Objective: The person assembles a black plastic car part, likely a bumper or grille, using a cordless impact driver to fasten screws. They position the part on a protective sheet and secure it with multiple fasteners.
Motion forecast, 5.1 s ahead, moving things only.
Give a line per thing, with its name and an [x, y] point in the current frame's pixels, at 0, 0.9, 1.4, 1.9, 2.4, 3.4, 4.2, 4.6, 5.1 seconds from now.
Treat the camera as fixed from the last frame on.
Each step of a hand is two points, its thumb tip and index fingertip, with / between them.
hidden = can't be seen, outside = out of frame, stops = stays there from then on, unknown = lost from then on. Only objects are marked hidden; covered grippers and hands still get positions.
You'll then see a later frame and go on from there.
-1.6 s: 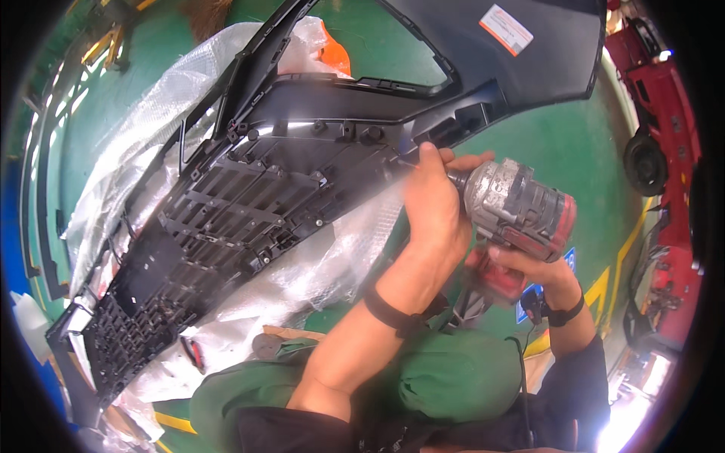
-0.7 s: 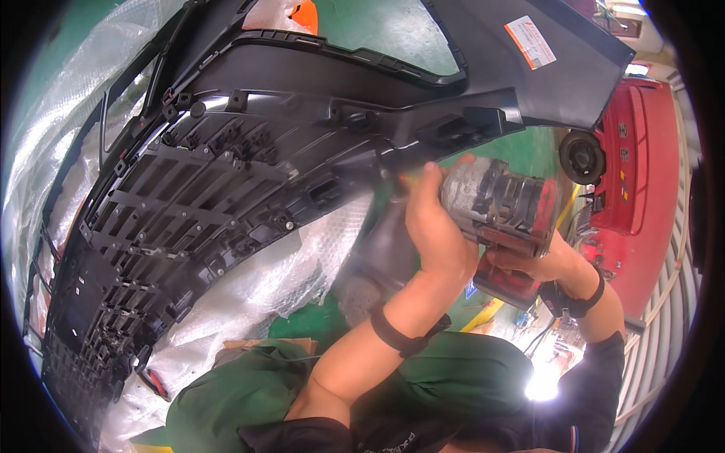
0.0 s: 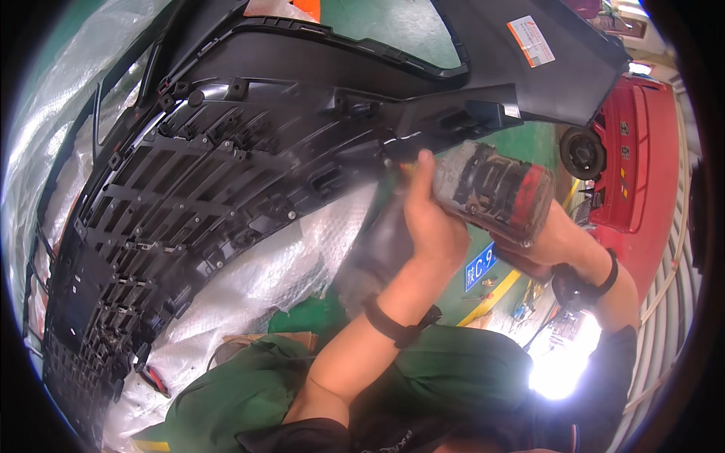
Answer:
red cordless impact driver: [498, 204] [495, 191] [497, 189] [492, 188] [499, 193] [504, 205] [461, 167] [463, 181] [463, 181]
yellow screwdriver bit with socket adapter: [407, 168] [404, 157] [406, 156] [407, 154] [407, 155] [312, 190] [374, 209] [387, 196] [411, 206]
black plastic bumper with grille: [215, 176] [215, 179] [218, 179] [219, 179] [216, 180] [244, 156] stops
left hand: [414, 154]/[452, 145] [321, 173]/[319, 157] [322, 172]/[320, 156] [322, 173]/[320, 158] [315, 170]/[314, 155] [297, 179]/[316, 163] [375, 210]/[377, 195] [390, 199]/[387, 187] [415, 213]/[414, 208]
right hand: [495, 232]/[484, 205] [490, 213]/[481, 197] [488, 216]/[479, 202] [488, 213]/[479, 201] [483, 219]/[470, 205] [489, 201]/[475, 189] [451, 156]/[448, 160] [475, 197]/[471, 196] [443, 265]/[446, 255]

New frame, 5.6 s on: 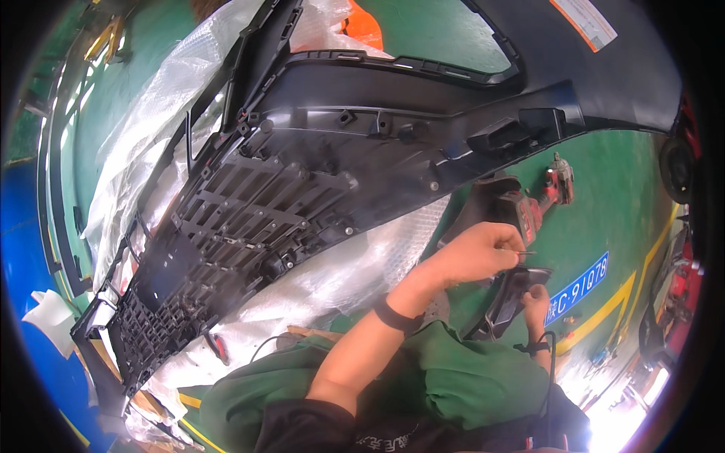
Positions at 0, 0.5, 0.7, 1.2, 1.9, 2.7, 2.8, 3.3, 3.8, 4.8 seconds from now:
yellow screwdriver bit with socket adapter: [515, 251] [472, 247] [402, 249] [364, 240] [267, 199] [273, 152] [275, 148] [289, 101] [284, 102] [275, 103]
small silver screw: hidden hidden [536, 275] [387, 230] [268, 182] [283, 124] [285, 120] [294, 93] [288, 93] [279, 94]
left hand: [513, 260]/[517, 257] [482, 254]/[452, 262] [413, 254]/[398, 272] [383, 243]/[368, 221] [285, 194]/[284, 189] [286, 146]/[288, 141] [286, 142]/[288, 137] [286, 109]/[283, 104] [290, 110]/[284, 105] [280, 109]/[274, 106]
right hand: [528, 294]/[530, 290] [558, 283]/[558, 273] [547, 275]/[545, 263] [393, 218]/[382, 215] [325, 116]/[353, 105] [382, 117]/[393, 61] [381, 117]/[393, 62] [358, 100]/[383, 83] [355, 83]/[385, 83] [403, 104]/[441, 97]

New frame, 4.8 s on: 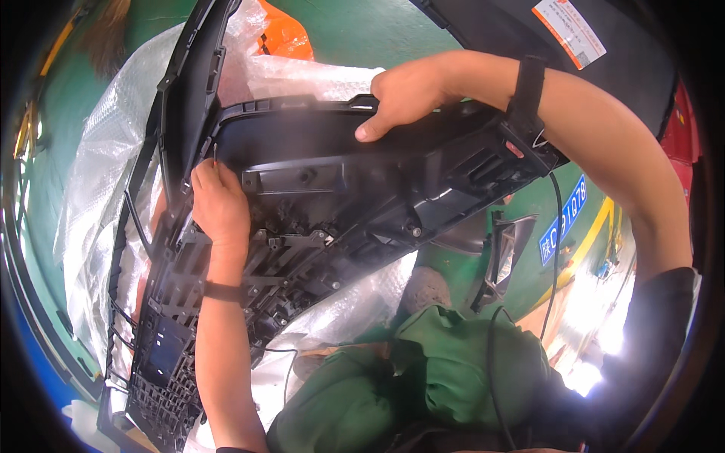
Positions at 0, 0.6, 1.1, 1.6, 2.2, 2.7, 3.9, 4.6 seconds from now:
yellow screwdriver bit with socket adapter: [214, 159] [282, 178] [288, 177] [294, 168] [269, 183] [293, 187] [333, 177] [325, 187]
black plastic bumper with grille: [272, 243] [253, 238] [256, 230] [254, 242] [249, 260] [271, 262] stops
small silver screw: [215, 147] [253, 157] [290, 167] [296, 158] [265, 156] [291, 155] [361, 162] [345, 174]
left hand: [221, 164]/[214, 162] [329, 203]/[294, 190] [337, 201]/[297, 192] [344, 198]/[298, 178] [293, 200]/[286, 189] [323, 186]/[319, 191] [345, 188]/[335, 173] [337, 188]/[331, 182]
right hand: [363, 140]/[400, 114] [363, 145]/[385, 139] [380, 148]/[390, 144] [370, 155]/[380, 133] [386, 155]/[356, 160] [419, 263]/[406, 269] [421, 280]/[414, 281] [450, 261]/[438, 260]

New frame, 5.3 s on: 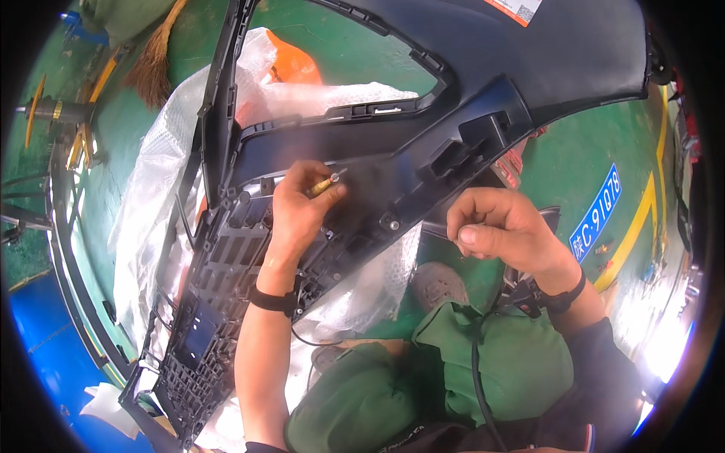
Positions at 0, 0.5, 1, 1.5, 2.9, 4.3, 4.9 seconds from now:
yellow screwdriver bit with socket adapter: [323, 185] [325, 180] [321, 180] [319, 186] [320, 194] [350, 216] [393, 234]
small silver screw: [457, 241] [462, 234] [502, 132] [497, 130] hidden hidden [509, 124]
left hand: [339, 188]/[328, 175] [340, 181]/[333, 180] [333, 181]/[327, 178] [334, 187]/[330, 174] [336, 189]/[331, 178] [367, 211]/[370, 211] [400, 237]/[435, 244]
right hand: [463, 234]/[451, 234] [471, 227]/[460, 226] [514, 137]/[510, 115] [528, 131]/[521, 117] [528, 133]/[523, 128] [500, 125]/[505, 113] [436, 282]/[426, 265]

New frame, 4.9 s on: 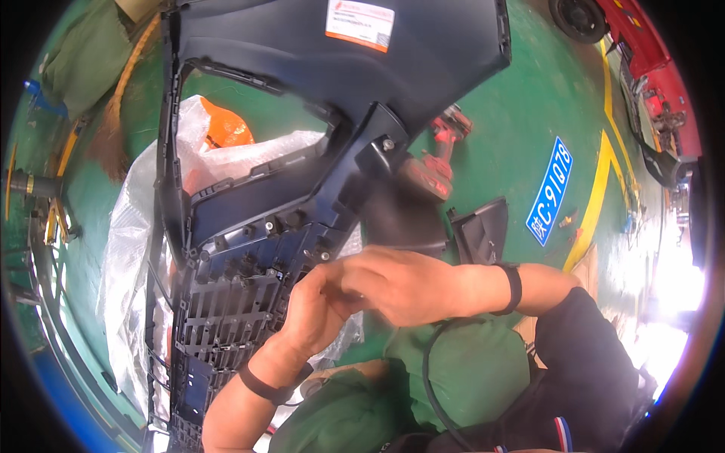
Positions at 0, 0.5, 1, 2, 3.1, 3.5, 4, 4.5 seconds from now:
red cordless impact driver: [442, 147] [442, 147] [440, 150] [567, 216] [550, 172] [551, 155] [521, 116] [514, 129]
yellow screwdriver bit with socket adapter: [333, 264] [370, 270] [387, 263] [422, 176] [422, 130] [420, 128] [418, 119] [403, 122]
left hand: [329, 265]/[365, 265] [383, 287]/[390, 290] [404, 270]/[407, 290] [398, 150]/[437, 160] [424, 117]/[456, 136] [426, 110]/[457, 129] [409, 128]/[457, 137] [381, 171]/[387, 183]
right hand: [370, 298]/[354, 285] [461, 156]/[456, 151] [432, 139]/[435, 139] [520, 247]/[520, 188] [544, 203]/[519, 143] [554, 190]/[528, 132] [543, 161]/[517, 120] [524, 152]/[524, 144]

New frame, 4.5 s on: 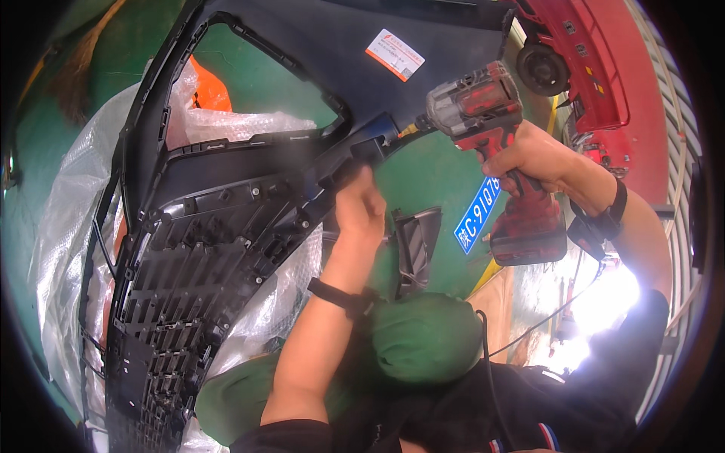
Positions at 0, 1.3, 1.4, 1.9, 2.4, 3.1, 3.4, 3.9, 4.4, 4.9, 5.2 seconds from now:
red cordless impact driver: [501, 153] [505, 170] [474, 169] [362, 183] [350, 181] [331, 178] [330, 176] [329, 172] [333, 179] [346, 183] [343, 181]
yellow screwdriver bit with socket adapter: [408, 130] [399, 135] [357, 137] [270, 184] [266, 185] [263, 176] [256, 186] [259, 185] [268, 177] stops
black plastic bumper with grille: [213, 249] [197, 257] [197, 257] [197, 257] [197, 257] [197, 257] [197, 255] [198, 254] [194, 256] stops
left hand: [361, 165]/[364, 175] [403, 124]/[406, 151] [362, 125]/[372, 152] [274, 172]/[290, 188] [272, 173]/[284, 192] [281, 178]/[301, 174] [295, 187]/[303, 178] [300, 192]/[301, 183] [272, 174]/[285, 170] [304, 191]/[309, 176] [300, 188]/[308, 175]
right hand: [488, 168]/[488, 163] [487, 198]/[483, 170] [461, 195]/[453, 160] [354, 210]/[347, 188] [347, 209]/[337, 180] [332, 203]/[333, 191] [334, 207]/[327, 189] [336, 200]/[329, 181] [334, 206]/[329, 187] [342, 210]/[338, 194] [339, 204]/[335, 189]

